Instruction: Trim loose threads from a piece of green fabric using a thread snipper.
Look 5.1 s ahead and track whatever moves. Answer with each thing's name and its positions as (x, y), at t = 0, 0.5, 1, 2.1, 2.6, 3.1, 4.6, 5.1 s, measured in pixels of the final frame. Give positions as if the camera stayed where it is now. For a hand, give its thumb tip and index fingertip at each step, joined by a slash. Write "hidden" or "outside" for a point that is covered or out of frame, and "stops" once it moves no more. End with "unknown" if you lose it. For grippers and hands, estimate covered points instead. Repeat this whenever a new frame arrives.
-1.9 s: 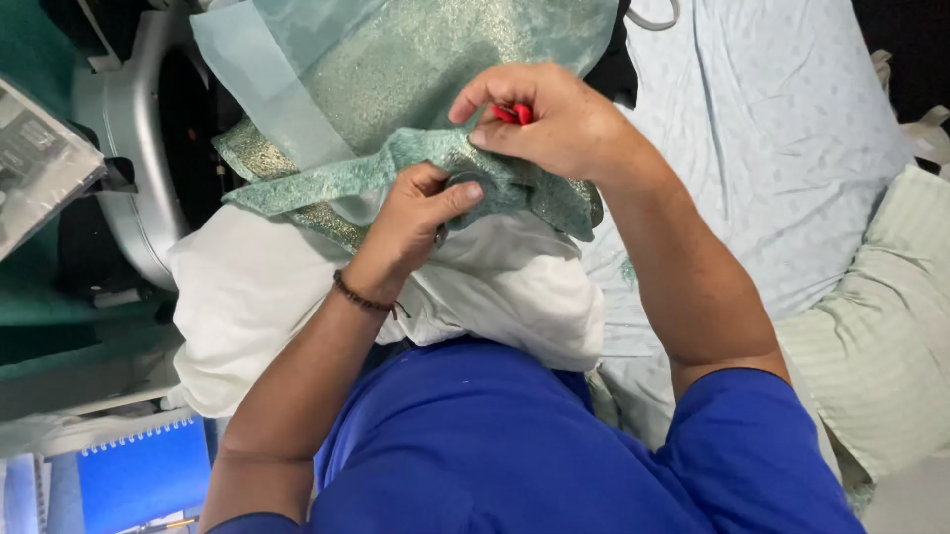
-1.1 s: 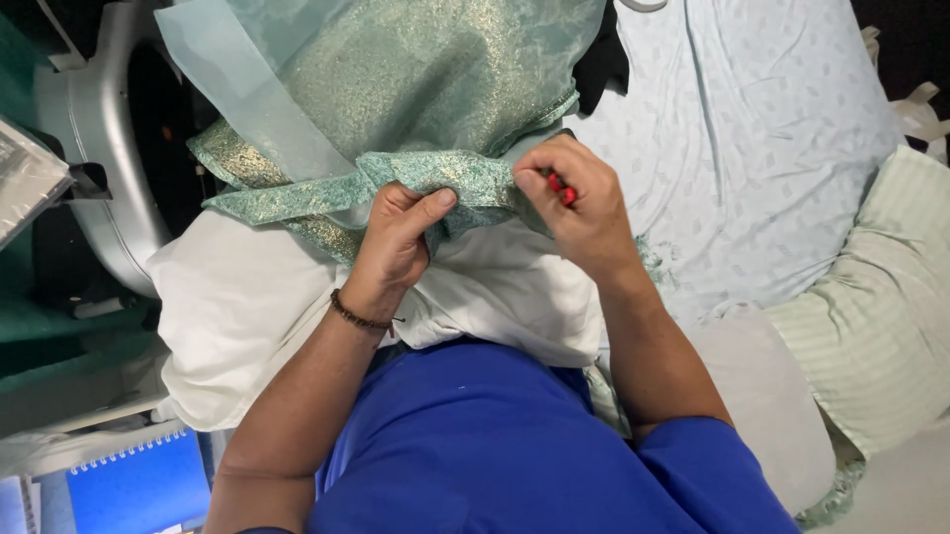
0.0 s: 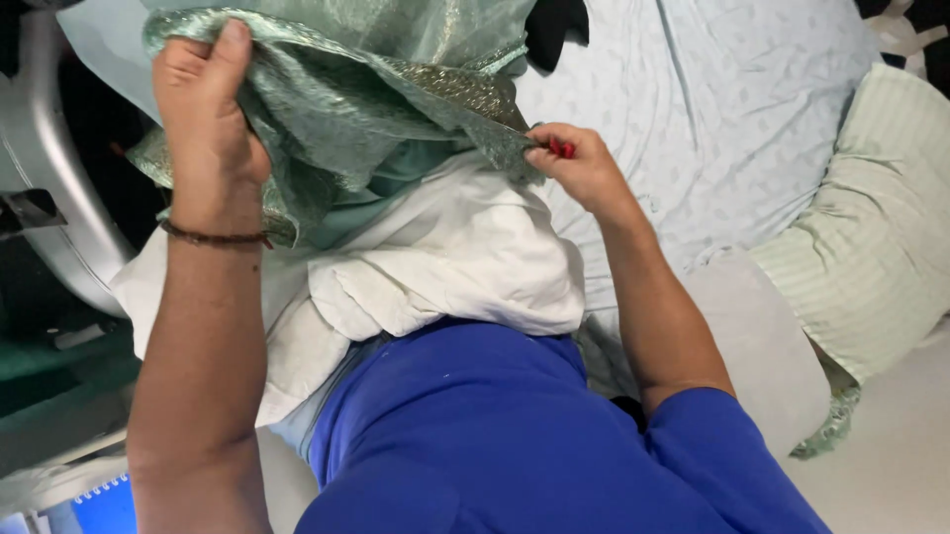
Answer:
green and gold shimmering garment: (341, 89) (318, 92) (294, 97) (318, 75) (306, 83) (288, 96) (321, 147) (307, 152)
red thread snipper: (560, 147) (576, 104) (545, 133) (586, 106) (420, 152) (420, 167) (459, 286) (417, 274)
left hand: (241, 25)/(235, 47) (139, 7)/(132, 10) (88, 2)/(67, 46) (200, 84)/(194, 66) (210, 120)/(216, 130) (206, 125)/(219, 125) (367, 255)/(368, 244) (399, 263)/(386, 246)
right hand: (529, 154)/(527, 141) (532, 118)/(519, 100) (522, 147)/(502, 120) (560, 113)/(550, 107) (392, 176)/(387, 159) (378, 179)/(363, 139) (426, 274)/(428, 264) (378, 252)/(376, 241)

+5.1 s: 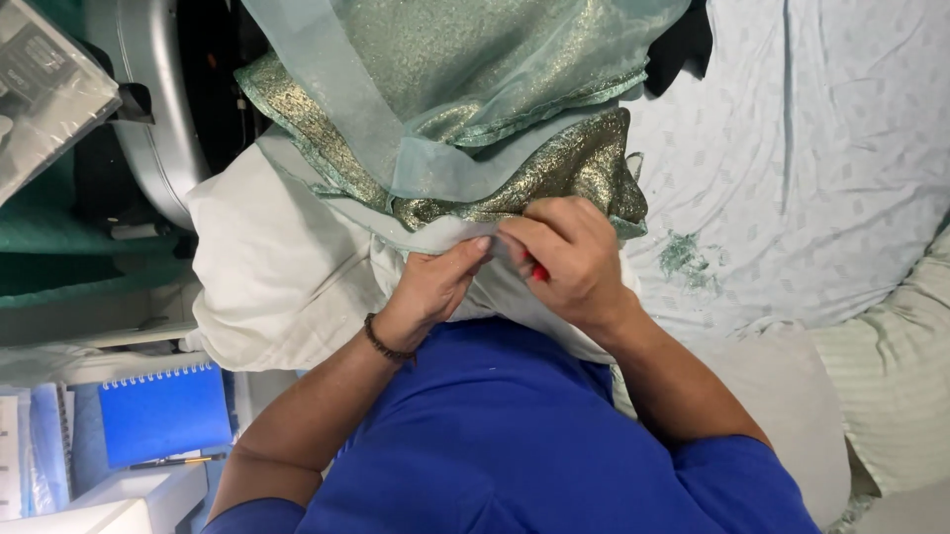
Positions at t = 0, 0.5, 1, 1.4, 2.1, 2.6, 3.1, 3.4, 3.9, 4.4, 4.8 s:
green and gold shimmering garment: (453, 111) (447, 117) (466, 126) (441, 134) (442, 132) (441, 109) (468, 106) (486, 122) stops
red thread snipper: (536, 270) (710, 265) (567, 278) (551, 288) (613, 278) (598, 238) (647, 250) (637, 241) (649, 231) (672, 222) (619, 263)
left hand: (497, 242)/(490, 223) (478, 244)/(471, 237) (505, 257)/(506, 226) (450, 224)/(475, 222) (461, 219)/(453, 177) (495, 203)/(482, 177) (537, 218)/(526, 183) (540, 230)/(528, 194) (562, 239)/(542, 193) (560, 243)/(535, 198) (570, 252)/(552, 215)
right hand: (503, 237)/(504, 225) (696, 257)/(709, 263) (550, 248)/(550, 245) (535, 255)/(529, 246) (571, 263)/(572, 227) (550, 211)/(552, 205) (600, 219)/(602, 211) (596, 208)/(599, 200) (604, 202)/(606, 187) (649, 226)/(653, 178) (604, 267)/(594, 244)

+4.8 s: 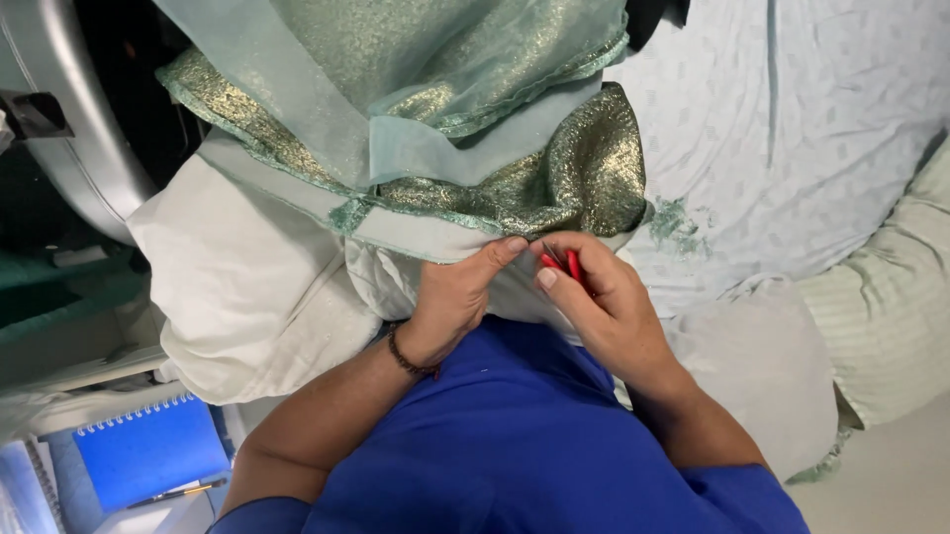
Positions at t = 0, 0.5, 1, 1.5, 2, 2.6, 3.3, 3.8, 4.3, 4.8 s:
red thread snipper: (561, 263) (574, 251) (516, 252) (504, 238) (507, 237) (502, 237) stops
left hand: (518, 245)/(496, 207) (345, 234)/(344, 221) (471, 235)/(437, 189) (477, 232)/(457, 200) (472, 228)/(454, 198) (471, 221)/(452, 188) (471, 224)/(450, 191) (467, 233)/(445, 201) (467, 227)/(441, 189) (472, 228)/(446, 193)
right hand: (546, 269)/(534, 245) (588, 243)/(584, 234) (496, 257)/(506, 241) (483, 242)/(483, 217) (482, 242)/(484, 219) (479, 240)/(482, 217) (479, 240)/(480, 221) stops

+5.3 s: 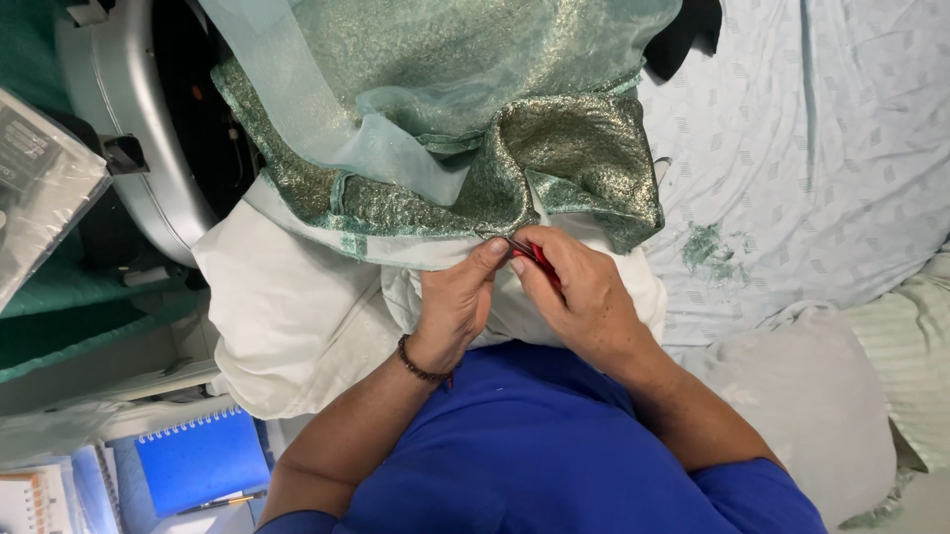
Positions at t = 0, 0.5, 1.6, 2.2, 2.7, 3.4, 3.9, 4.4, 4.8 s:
red thread snipper: (536, 258) (535, 257) (532, 258) (529, 258) (527, 259) (523, 258) (519, 263) (514, 256) (541, 259)
left hand: (510, 240)/(488, 206) (510, 243)/(486, 205) (503, 243)/(477, 203) (502, 240)/(476, 200) (498, 245)/(475, 206) (498, 244)/(479, 211) (500, 248)/(474, 205) (507, 254)/(473, 204) (499, 247)/(466, 201)

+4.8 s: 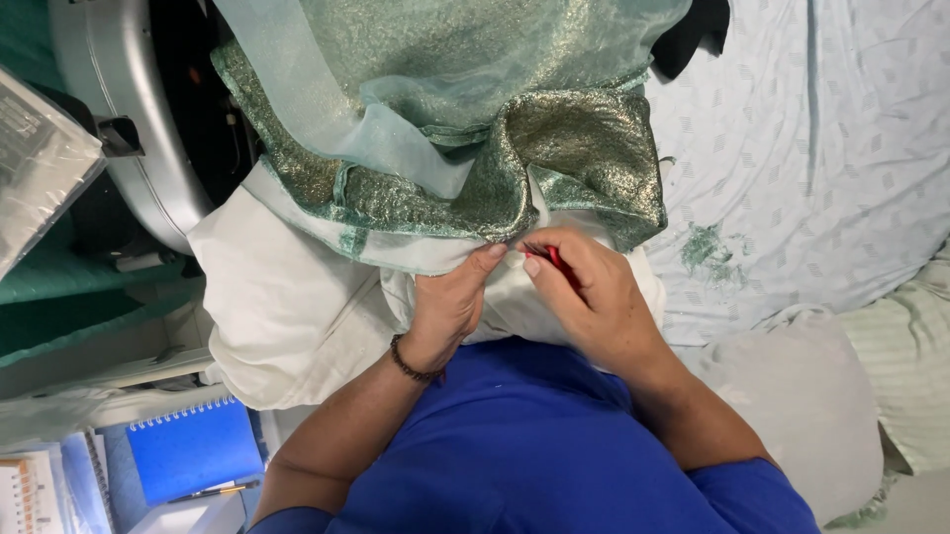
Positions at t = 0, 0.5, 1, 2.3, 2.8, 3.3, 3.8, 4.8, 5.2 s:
left hand: (505, 245)/(473, 196) (505, 243)/(479, 197) (507, 244)/(484, 201) (507, 249)/(485, 208) (510, 246)/(485, 203) (507, 244)/(484, 202) (505, 245)/(483, 204) (505, 247)/(481, 206) (505, 247)/(492, 215)

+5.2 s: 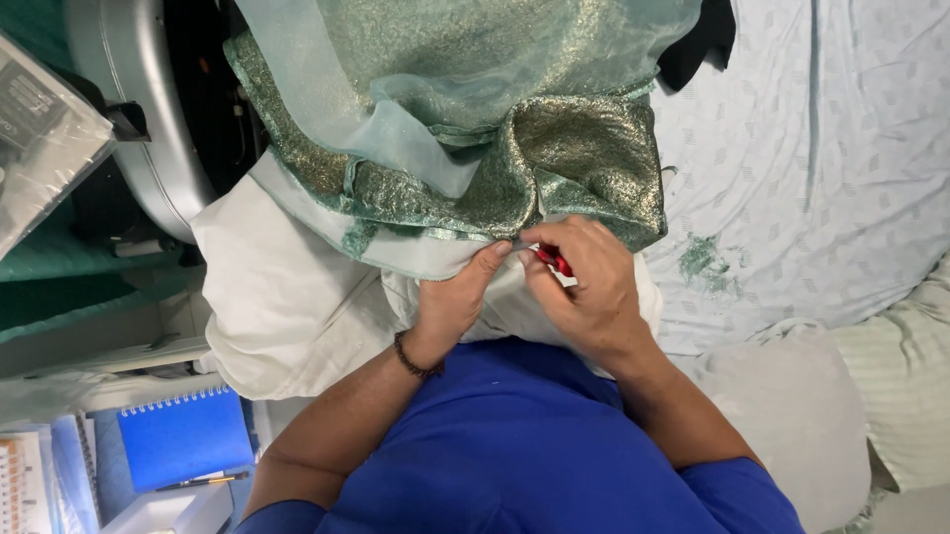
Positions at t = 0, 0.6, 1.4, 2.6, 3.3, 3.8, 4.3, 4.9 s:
red thread snipper: (551, 258) (546, 250) (683, 245) (534, 244) (530, 252) stops
left hand: (510, 248)/(498, 216) (507, 244)/(502, 221) (480, 232)/(476, 213) (492, 242)/(467, 204) (496, 236)/(457, 186) stops
right hand: (520, 249)/(519, 236) (522, 237)/(513, 240) (644, 229)/(650, 225) (506, 236)/(501, 232) (508, 250)/(509, 240) stops

